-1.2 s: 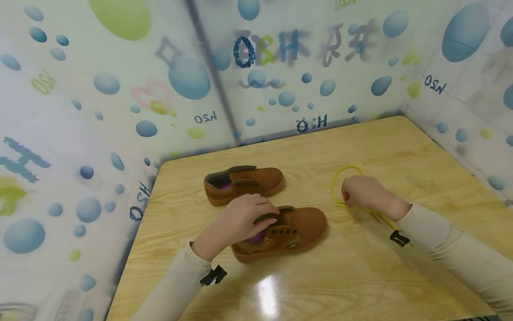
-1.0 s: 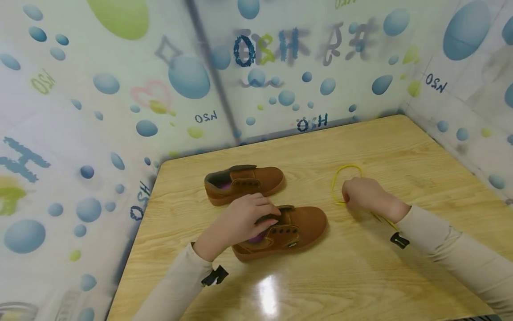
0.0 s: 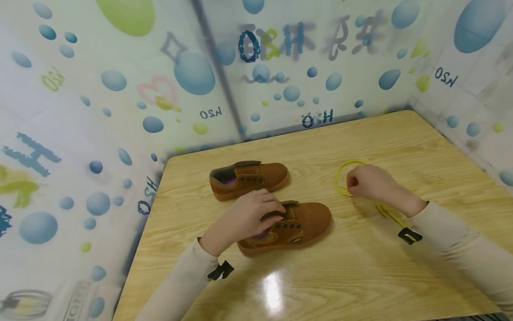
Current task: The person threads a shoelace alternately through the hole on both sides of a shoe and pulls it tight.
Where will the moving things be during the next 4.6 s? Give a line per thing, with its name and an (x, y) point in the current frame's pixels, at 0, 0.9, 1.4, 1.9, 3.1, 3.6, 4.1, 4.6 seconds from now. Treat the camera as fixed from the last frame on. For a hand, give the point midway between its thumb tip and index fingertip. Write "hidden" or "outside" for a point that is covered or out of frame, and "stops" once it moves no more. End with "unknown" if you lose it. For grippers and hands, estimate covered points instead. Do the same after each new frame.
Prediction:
yellow shoelace: (383, 210) (378, 145) hidden hidden (337, 284) stops
left hand: (279, 217) (286, 225) (288, 225) (288, 224) (292, 214) (294, 218) (295, 219) (289, 206)
right hand: (347, 190) (393, 72) unknown

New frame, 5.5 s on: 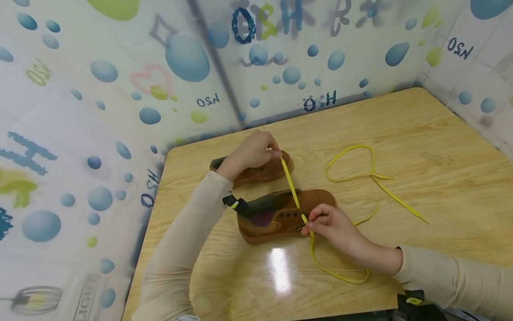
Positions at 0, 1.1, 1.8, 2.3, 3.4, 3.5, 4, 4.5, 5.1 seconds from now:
yellow shoelace: (316, 257) (296, 198) (293, 190) (294, 193) (305, 229) (305, 230) (304, 225) (305, 225) (309, 227)
left hand: (277, 154) (255, 101) (244, 82) (255, 92) (300, 160) (298, 171) (294, 198) (296, 183) (289, 191)
right hand: (305, 224) (306, 232) (310, 239) (313, 241) (320, 163) (330, 151) (336, 134) (315, 149) (296, 193)

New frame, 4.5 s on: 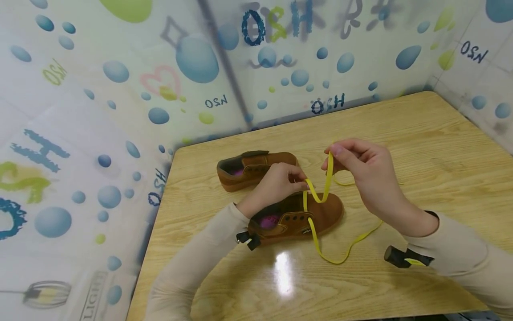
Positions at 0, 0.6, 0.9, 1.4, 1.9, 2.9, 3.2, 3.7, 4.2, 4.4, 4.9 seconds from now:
yellow shoelace: (313, 228) (316, 230) (316, 232) (315, 232) (315, 233) (314, 233) (312, 228) (310, 221) (304, 207) stops
left hand: (304, 185) (297, 193) (297, 189) (298, 188) (296, 188) (288, 175) (279, 147) (259, 121) (244, 106) (245, 106) (248, 107)
right hand: (325, 152) (304, 196) (300, 201) (298, 199) (299, 199) (298, 200) (300, 200) (305, 196) (302, 199) (301, 205) (301, 199)

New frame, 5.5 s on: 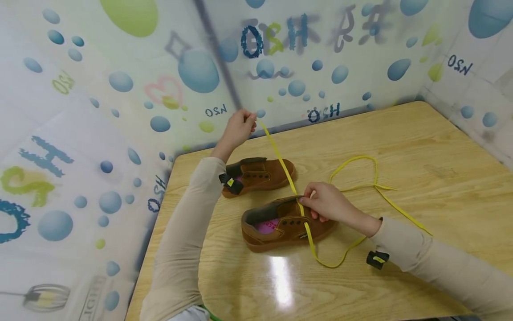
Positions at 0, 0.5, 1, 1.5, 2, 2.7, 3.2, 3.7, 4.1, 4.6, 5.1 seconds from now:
yellow shoelace: (302, 212) (303, 211) (304, 211) (303, 210) (303, 213) (303, 239) (305, 235) (306, 235) (307, 234) (308, 235) (306, 231)
left hand: (252, 117) (251, 112) (254, 111) (255, 118) (272, 155) (270, 206) (286, 217) (286, 214) (285, 215) (284, 216) (259, 215)
right hand: (298, 202) (302, 202) (308, 231) (306, 207) (280, 163) (287, 222) (294, 228) (298, 222) (297, 223) (296, 224) (290, 216)

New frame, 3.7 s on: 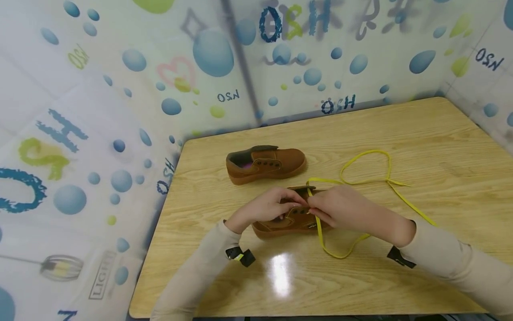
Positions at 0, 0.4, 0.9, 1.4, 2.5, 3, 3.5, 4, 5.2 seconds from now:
yellow shoelace: (319, 226) (320, 226) (320, 227) (319, 223) (314, 207) (311, 206) stops
left hand: (299, 205) (297, 206) (296, 206) (271, 204) (248, 196) (240, 194) (235, 196) (222, 196) (221, 191)
right hand: (311, 213) (310, 214) (308, 215) (303, 207) (307, 196) (307, 206) (310, 210) stops

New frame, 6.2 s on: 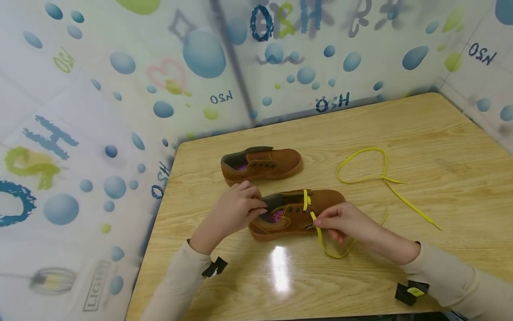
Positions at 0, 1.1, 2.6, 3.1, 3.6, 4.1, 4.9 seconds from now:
yellow shoelace: (314, 218) (324, 222) (324, 165) (319, 159) (335, 184) (338, 210) (323, 217)
left hand: (262, 210) (311, 211) (301, 198) (294, 196) (293, 197) (292, 192) (293, 190)
right hand: (311, 225) (325, 233) (329, 108) (314, 63) (298, 125) (302, 184) (301, 201)

